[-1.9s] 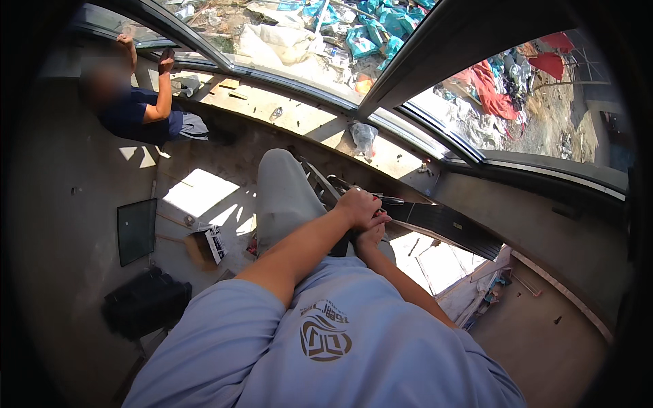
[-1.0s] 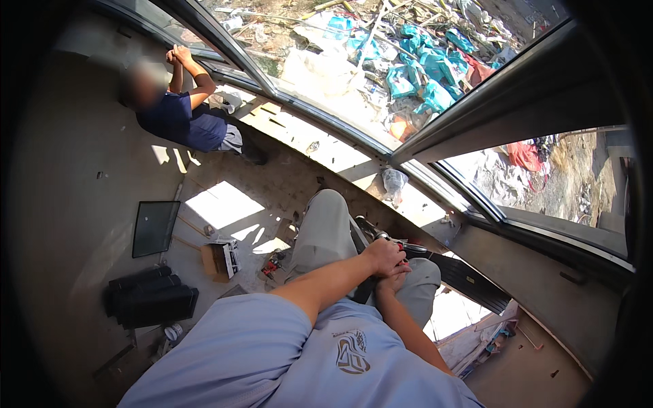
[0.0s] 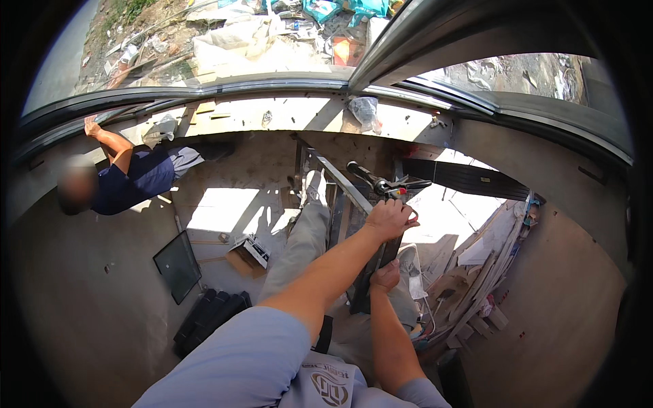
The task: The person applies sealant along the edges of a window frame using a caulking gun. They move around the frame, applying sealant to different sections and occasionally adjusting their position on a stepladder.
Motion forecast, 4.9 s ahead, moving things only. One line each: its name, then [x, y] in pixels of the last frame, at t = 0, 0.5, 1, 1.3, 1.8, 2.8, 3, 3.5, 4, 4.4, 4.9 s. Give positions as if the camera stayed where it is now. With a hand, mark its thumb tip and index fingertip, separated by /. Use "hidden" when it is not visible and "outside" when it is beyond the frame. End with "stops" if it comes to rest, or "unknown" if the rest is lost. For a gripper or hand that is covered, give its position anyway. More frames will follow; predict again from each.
black caulking gun with red hook: [380, 186] [395, 186] [403, 192] [406, 192] [401, 192] [396, 191] [394, 194] [407, 183] [392, 172] [348, 177] [298, 143]
small red utility knife: [411, 218] [403, 218] [389, 206] [388, 207] [394, 210] [406, 216] [408, 221] [407, 202] [380, 195] [345, 170] [259, 118]
left hand: [417, 223]/[405, 211] [407, 222]/[396, 212] [397, 207]/[387, 204] [397, 208]/[387, 204] [400, 211]/[389, 208] [410, 220]/[399, 212] [410, 223]/[403, 211] [414, 207]/[406, 198] [387, 204]/[372, 195] [353, 196]/[328, 180] [281, 144]/[250, 114]
right hand: [395, 258]/[390, 260] [384, 258]/[384, 255] [373, 248]/[376, 249] [370, 248]/[373, 251] [374, 249]/[376, 253] [392, 251]/[396, 250] [393, 253]/[396, 252] [391, 249]/[392, 250] [389, 248]/[395, 249] [338, 182]/[366, 175] [292, 165]/[317, 172]

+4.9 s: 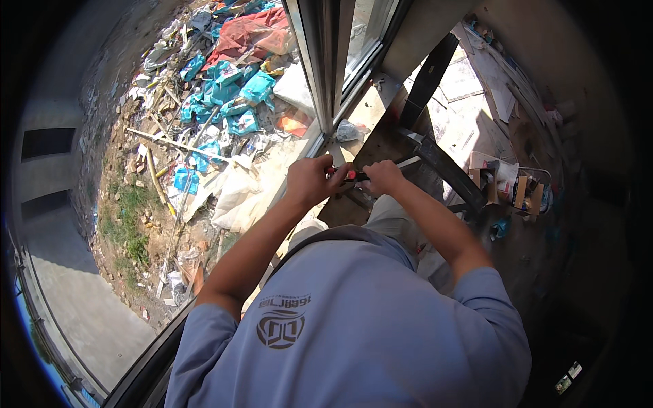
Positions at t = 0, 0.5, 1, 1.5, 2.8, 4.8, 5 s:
black caulking gun with red hook: [349, 176] [351, 177] [367, 172] [360, 172] [353, 187] [371, 187] [381, 166]
small red utility knife: [331, 171] [334, 159] [339, 143] [345, 153] [381, 159] [433, 158] [475, 155]
left hand: [348, 168]/[326, 175] [347, 153]/[333, 159] [363, 142]/[336, 157] [359, 157]/[338, 154] [399, 154]/[407, 194] [431, 150]/[421, 167] [478, 137]/[462, 156]
right hand: [359, 187]/[372, 177] [358, 187]/[374, 179] [386, 187]/[403, 176] [373, 190]/[392, 182] [368, 217]/[383, 214] [372, 188]/[380, 187] [390, 143]/[395, 136]

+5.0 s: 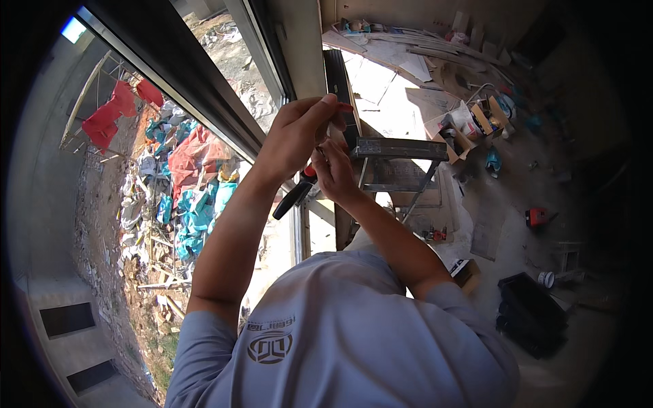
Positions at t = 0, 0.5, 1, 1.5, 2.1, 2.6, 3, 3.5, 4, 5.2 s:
black caulking gun with red hook: [318, 175] [310, 162] [305, 158] [300, 162] [335, 159] [364, 153] [370, 154] [351, 162] [339, 164] [327, 170]
small red utility knife: [344, 107] [314, 61] [305, 55] [274, 46] [335, 57] [335, 58] [314, 56] [340, 46] [307, 56] [282, 74]
left hand: [328, 95]/[343, 117] [303, 60]/[300, 56] [289, 44]/[285, 46] [249, 35]/[253, 42] [350, 70]/[330, 56] [361, 79]/[358, 59] [358, 76]/[337, 35] [373, 54]/[354, 48] [358, 52]/[349, 45] [282, 42]/[334, 62]
right hand: [311, 155]/[312, 149] [281, 121]/[285, 125] [264, 122]/[273, 132] [257, 123]/[264, 130] [295, 110]/[305, 122] [308, 116]/[319, 123] [300, 121]/[316, 126] [309, 117]/[324, 128] [293, 127]/[308, 139] [291, 139]/[305, 148]

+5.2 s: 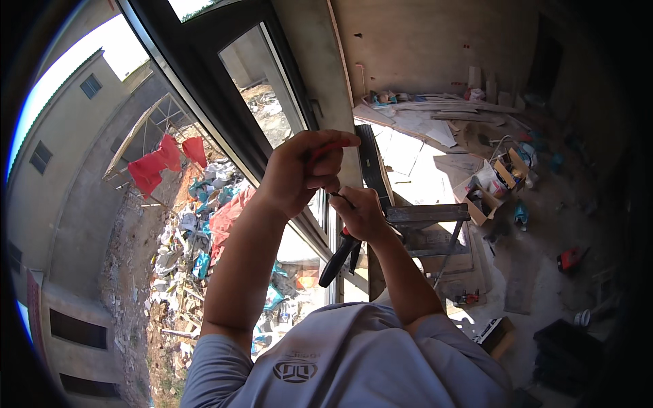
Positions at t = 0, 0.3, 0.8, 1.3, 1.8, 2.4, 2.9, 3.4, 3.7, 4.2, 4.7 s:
black caulking gun with red hook: [357, 226] [355, 228] [343, 217] [364, 213] [352, 244] [341, 270] [345, 274] [355, 268] [375, 262] [380, 251] [376, 243]
small red utility knife: [322, 151] hidden hidden hidden hidden [356, 269] [359, 272] hidden hidden hidden hidden
left hand: [322, 129]/[356, 142] [347, 113]/[369, 141] [324, 118]/[344, 126] [371, 236]/[371, 196] [364, 250]/[358, 239] [357, 271]/[348, 259] [360, 274]/[350, 264] [370, 266]/[358, 260] [383, 260]/[370, 256] [387, 251]/[372, 251] [383, 241]/[367, 243]
right hand: [329, 201]/[340, 209] [335, 196]/[347, 212] [337, 191]/[347, 207] [382, 144]/[370, 175] [408, 196]/[415, 188] [409, 216]/[416, 202] [411, 217]/[417, 204] [413, 216]/[418, 204] [412, 216]/[417, 205] [406, 212]/[411, 200] [398, 199]/[398, 199]

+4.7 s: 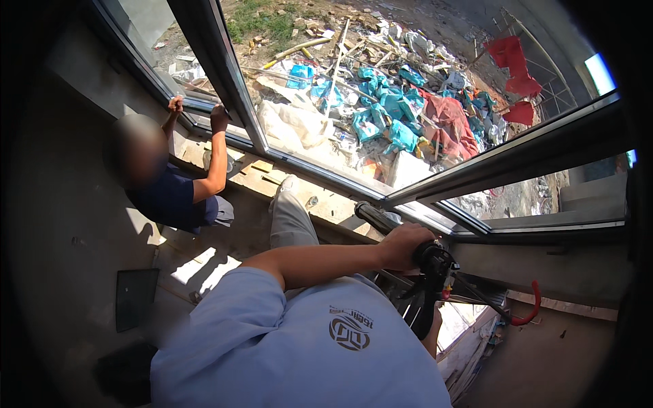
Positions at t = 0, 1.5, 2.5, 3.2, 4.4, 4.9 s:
black caulking gun with red hook: [423, 251] [368, 214] [451, 113] hidden hidden hidden
left hand: [420, 261]/[429, 239] [330, 205]/[350, 184] [436, 35]/[441, 75] unknown
right hand: [437, 300]/[433, 299] [468, 292]/[441, 278] [499, 269]/[491, 241] unknown

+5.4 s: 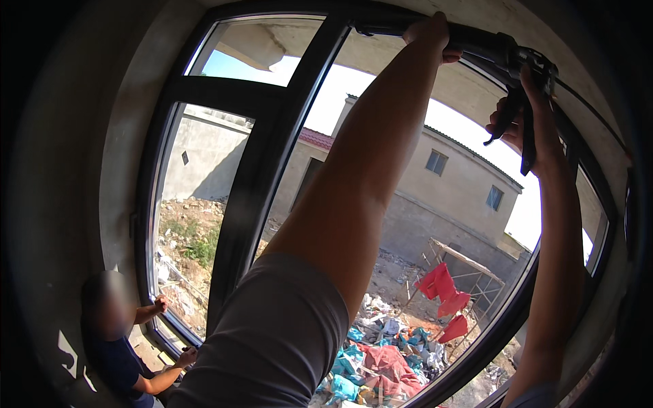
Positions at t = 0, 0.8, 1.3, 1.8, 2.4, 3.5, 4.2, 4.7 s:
black caulking gun with red hook: [471, 43] [461, 70] [454, 95] [444, 112] [434, 148] [332, 314] [291, 353] [281, 366]
left hand: [438, 19]/[431, 37] [435, 46]/[411, 67] [430, 71]/[406, 90] [424, 88]/[399, 109] [415, 120]/[400, 136] [330, 287]/[324, 289] [300, 337]/[293, 335] [290, 353]/[286, 352]
right hand: [526, 73]/[506, 107] [536, 116]/[513, 165] [533, 150]/[514, 207] [532, 178]/[485, 210] [512, 232]/[466, 251] [351, 396]/[357, 387] outside outside

